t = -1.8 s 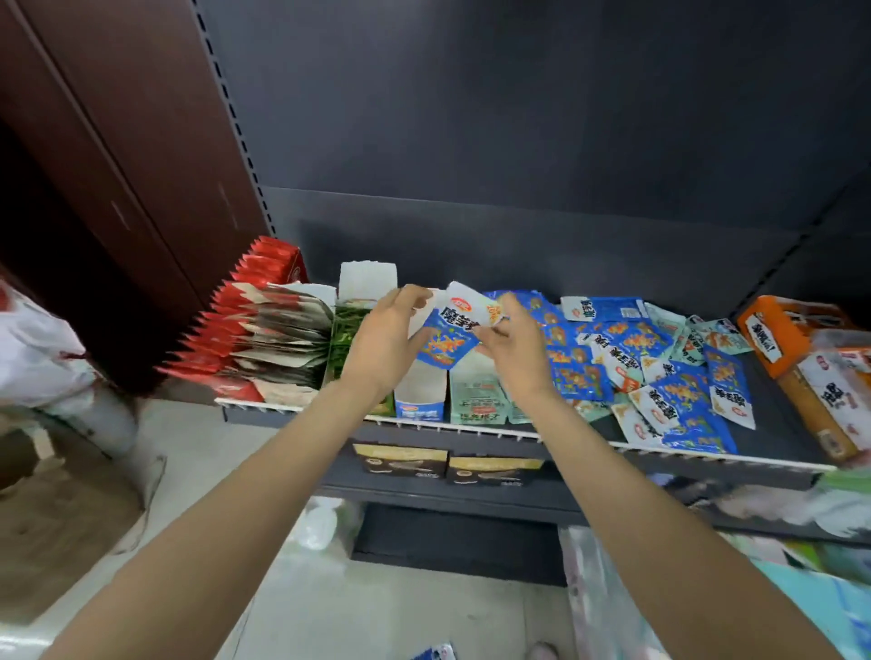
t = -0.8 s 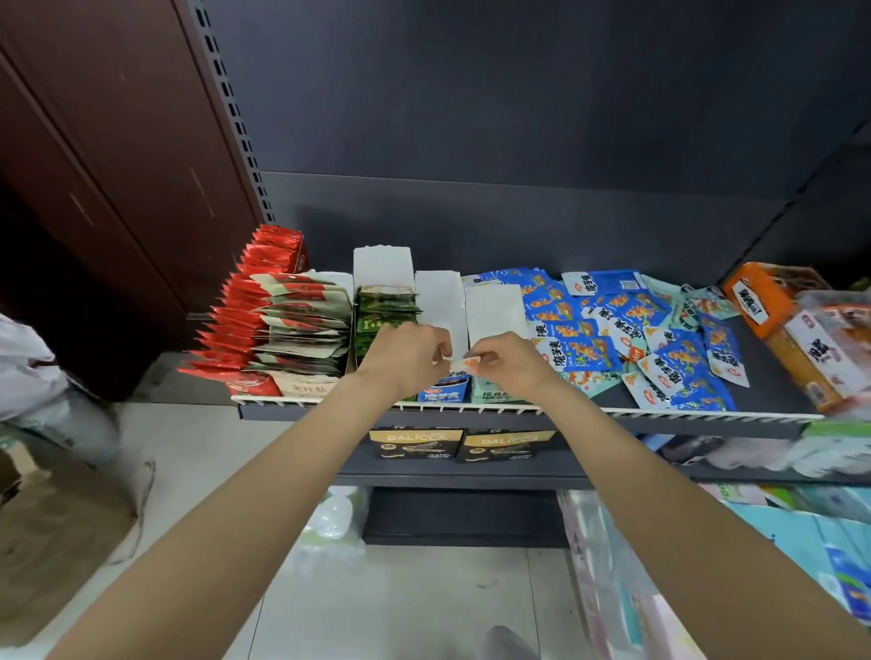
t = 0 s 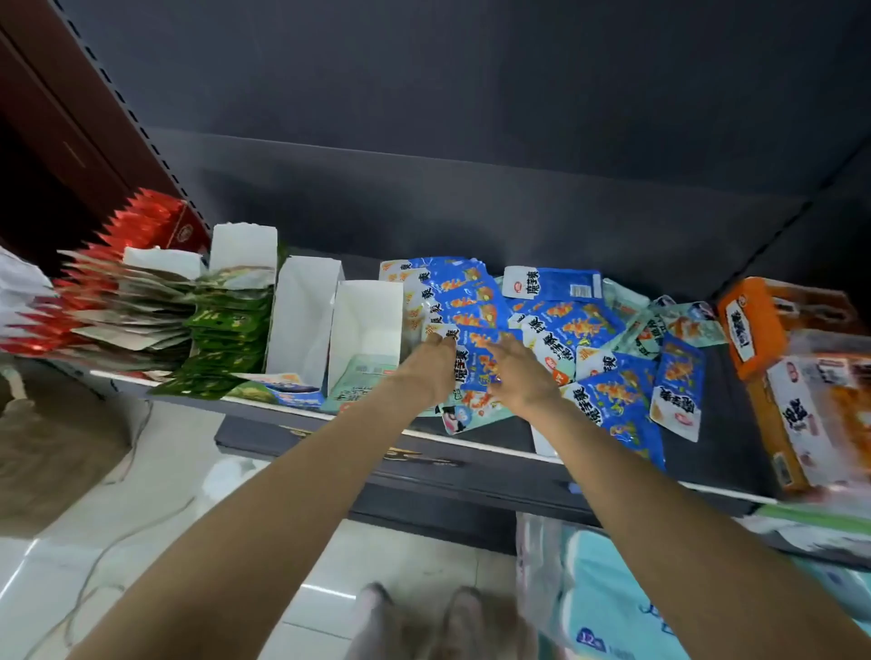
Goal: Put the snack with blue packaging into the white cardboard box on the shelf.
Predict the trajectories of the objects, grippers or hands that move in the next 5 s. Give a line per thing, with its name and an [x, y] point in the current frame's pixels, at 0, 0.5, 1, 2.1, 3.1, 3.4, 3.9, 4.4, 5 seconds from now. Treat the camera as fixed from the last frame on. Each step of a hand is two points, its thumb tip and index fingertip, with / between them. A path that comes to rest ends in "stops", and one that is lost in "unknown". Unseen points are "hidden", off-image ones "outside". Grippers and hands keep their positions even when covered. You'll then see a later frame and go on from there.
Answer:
blue snack packet: [475, 365] [488, 350] [423, 292] [276, 387] [274, 379] [274, 379] [274, 379] [274, 379] hidden
blue snack packet: hidden hidden hidden [400, 365] [482, 346] [490, 352] [419, 291] [262, 328] [281, 383]
left hand: [437, 370]/[446, 343] [458, 332]/[451, 307] [387, 256]/[396, 262] [261, 354]/[275, 357] [458, 355]/[441, 322] [455, 310]/[473, 308] [398, 277]/[395, 278] [241, 303]/[246, 304] [270, 358]/[277, 370]
right hand: [491, 385]/[487, 336] [501, 359]/[509, 345] [425, 302]/[455, 324] [313, 370]/[302, 358] [491, 366]/[500, 316] [495, 346]/[504, 328] [433, 308]/[434, 301] [283, 338]/[286, 343] [315, 379]/[303, 362]

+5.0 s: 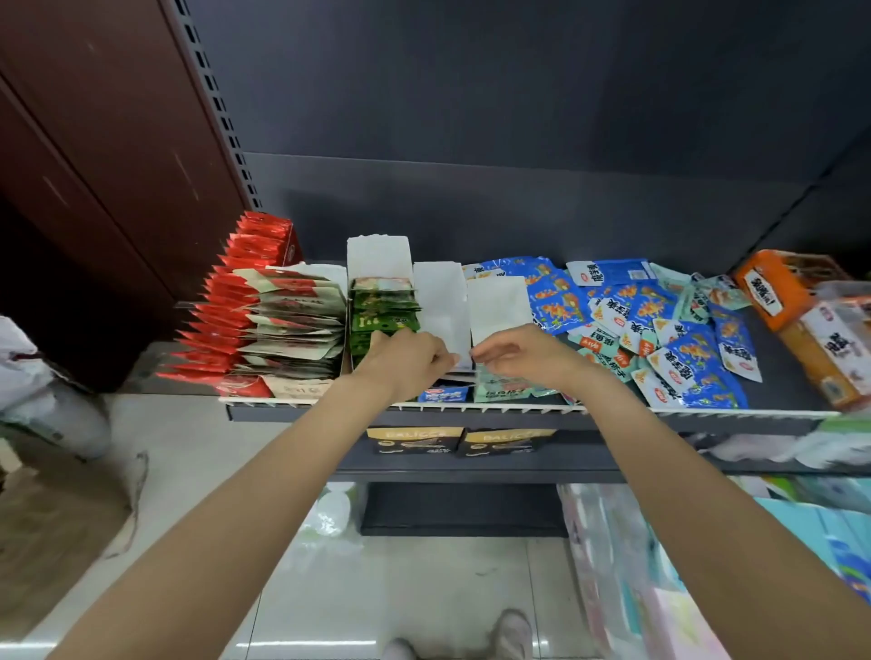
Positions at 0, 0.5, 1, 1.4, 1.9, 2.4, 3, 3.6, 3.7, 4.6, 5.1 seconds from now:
blue snack packet: hidden hidden [577, 315] [590, 302] [589, 259] [462, 303] [466, 368] [449, 363] stops
left hand: [453, 349]/[442, 363] [598, 318]/[588, 284] [567, 330]/[545, 295] [588, 319]/[580, 281] [588, 261]/[558, 210] [455, 276]/[457, 258] [463, 356]/[461, 359] [572, 308]/[536, 282] [563, 300]/[516, 276] [553, 286]/[491, 269] [504, 277]/[487, 282]
right hand: [489, 364]/[469, 352] [614, 326]/[620, 300] [600, 336]/[594, 297] [595, 312]/[595, 268] [596, 281]/[607, 282] [470, 322]/[473, 328] [482, 355]/[471, 343] [581, 325]/[590, 279] [573, 341]/[571, 278] [575, 314]/[582, 261] [573, 317]/[573, 268]

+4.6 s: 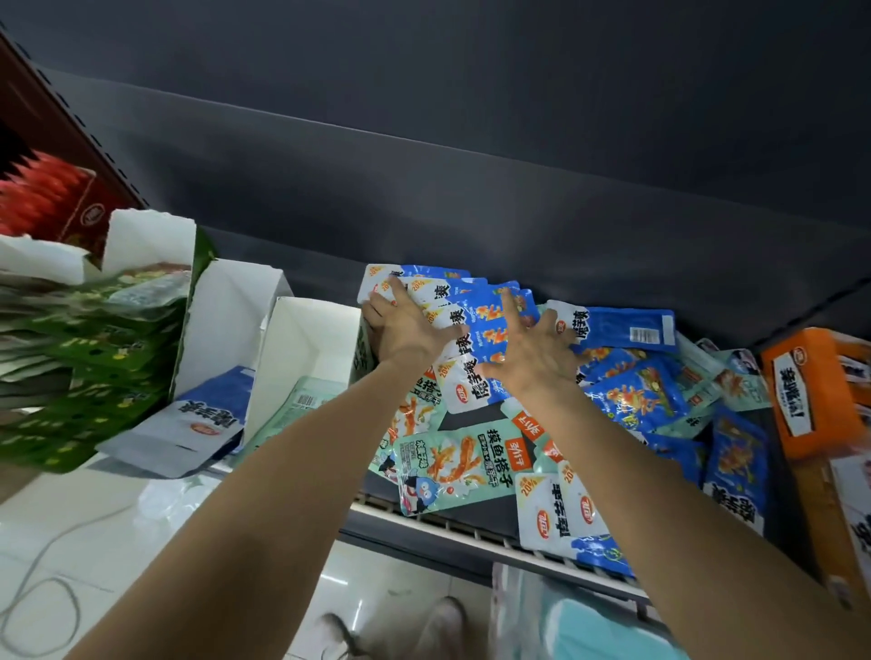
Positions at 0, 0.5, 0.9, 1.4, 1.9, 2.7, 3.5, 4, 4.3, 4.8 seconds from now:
blue snack packet: [411, 276] [422, 280] [428, 257] [387, 281] [180, 368] [194, 414] [194, 414] [194, 414] [194, 414] hidden
blue snack packet: hidden hidden hidden hidden [470, 394] [470, 394] [498, 358] [274, 323] [158, 363] [206, 415]
left hand: [463, 317]/[385, 277] [399, 291]/[382, 293] [423, 250]/[416, 275] [361, 247]/[341, 260] [95, 345]/[126, 341] [389, 417]/[417, 390] [469, 344]/[468, 339] [217, 263]/[231, 257] [89, 330]/[117, 327] [164, 444]/[179, 435]
right hand: [477, 365]/[511, 290] [476, 368]/[501, 298] [475, 370]/[503, 303] [407, 310]/[421, 304] [187, 388]/[187, 394] [470, 436]/[496, 394] [528, 360]/[528, 323] [285, 336]/[315, 368] [185, 372]/[192, 410] [230, 423]/[216, 409]

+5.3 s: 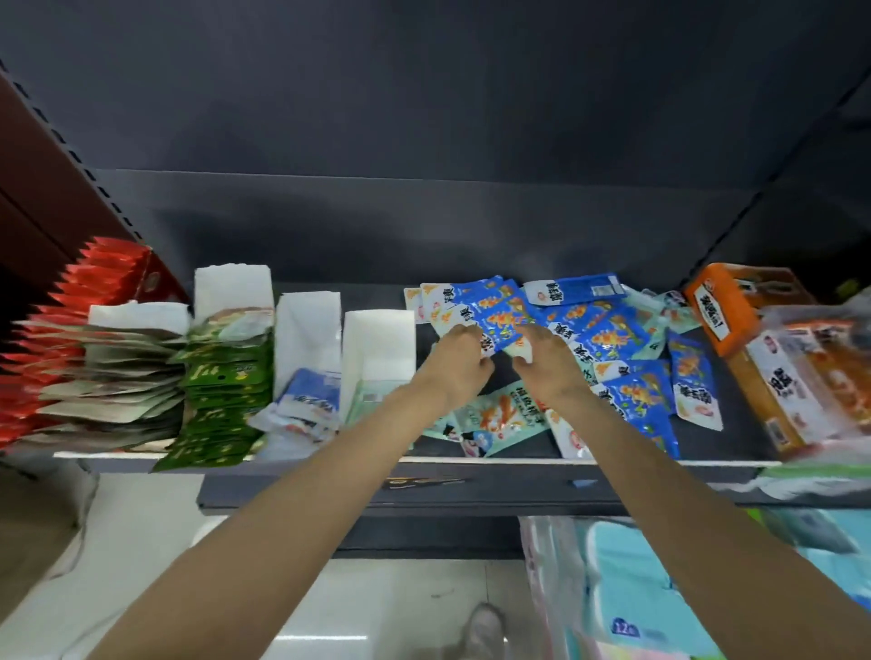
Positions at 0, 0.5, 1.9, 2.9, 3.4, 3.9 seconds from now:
blue snack packet: [502, 331] [495, 346] [332, 413] [308, 396] [308, 396] hidden
blue snack packet: hidden hidden [443, 329] [482, 316] [455, 315] [395, 307]
left hand: [482, 355]/[478, 335] [476, 344]/[464, 329] [313, 417]/[306, 409] [443, 345]/[445, 320] [423, 343]/[423, 314] [372, 306]/[362, 306]
right hand: [516, 356]/[517, 322] [524, 349]/[518, 303] [343, 412]/[321, 400] [481, 349]/[474, 306] [474, 313]/[457, 301] [404, 283]/[405, 287]

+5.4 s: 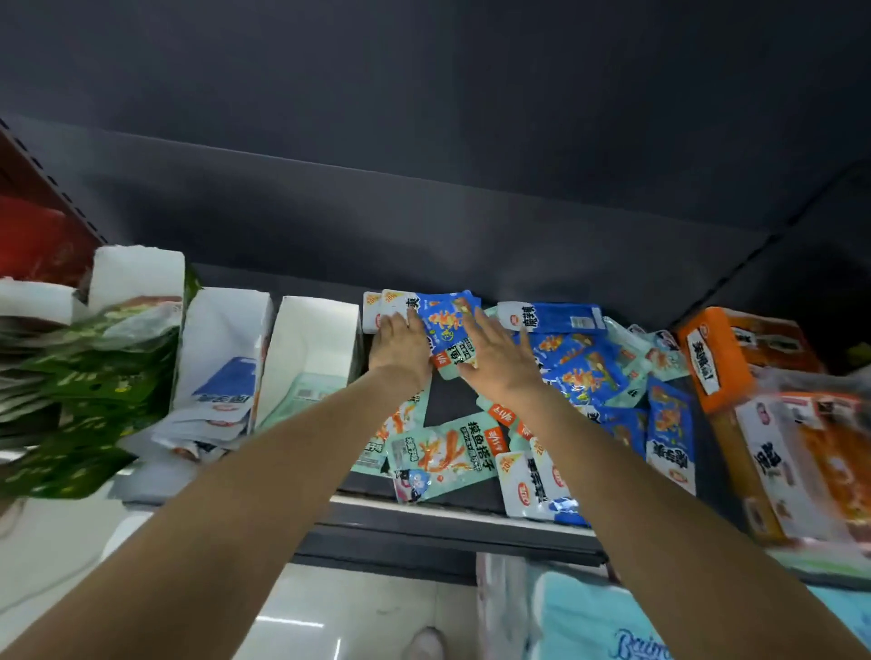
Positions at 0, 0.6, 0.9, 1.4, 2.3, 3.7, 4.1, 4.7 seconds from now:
blue snack packet: [441, 317] [457, 323] [350, 317] [198, 383] [227, 384] [227, 384] hidden hidden
blue snack packet: hidden hidden hidden [415, 316] [415, 316] [197, 327] [231, 386] [224, 384]
left hand: [429, 358]/[405, 302] [441, 315]/[448, 301] [320, 294]/[315, 297] [120, 368]/[152, 368] [432, 353]/[419, 333] [114, 278]/[149, 276] [145, 369]/[168, 377] [423, 343]/[422, 329]
right hand: [459, 360]/[465, 307] [484, 322]/[480, 308] [387, 317]/[382, 310] [207, 387]/[209, 382] [461, 369]/[481, 329] [205, 342]/[219, 376] [234, 404]/[222, 379] [450, 365]/[472, 326]

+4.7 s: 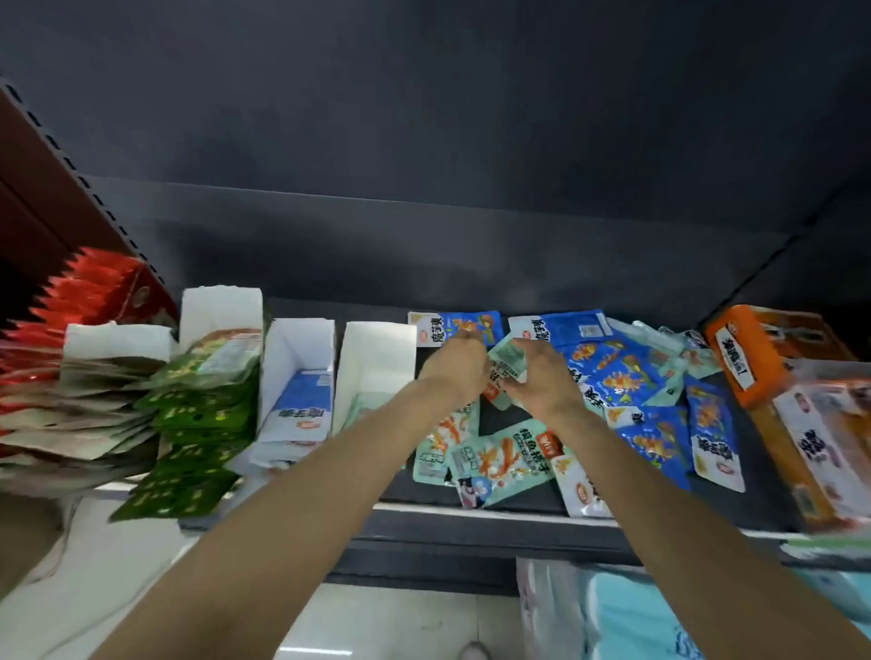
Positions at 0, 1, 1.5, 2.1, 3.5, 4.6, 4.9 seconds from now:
blue snack packet: [455, 327] [501, 317] [296, 362] [285, 403] [285, 403] hidden hidden
blue snack packet: [559, 327] [559, 327] [559, 327] [559, 327] [448, 326] [298, 403] [298, 403]
left hand: [476, 357]/[471, 344] [475, 290]/[478, 299] [240, 351]/[268, 346] [385, 395]/[395, 373] [412, 332]/[414, 341] [461, 426]/[472, 396] [545, 454]/[539, 387]
right hand: [500, 376]/[515, 338] [501, 327]/[512, 298] [293, 374]/[299, 371] [449, 395]/[441, 370] [460, 337]/[456, 329] [528, 438]/[526, 402] [589, 467]/[610, 430]

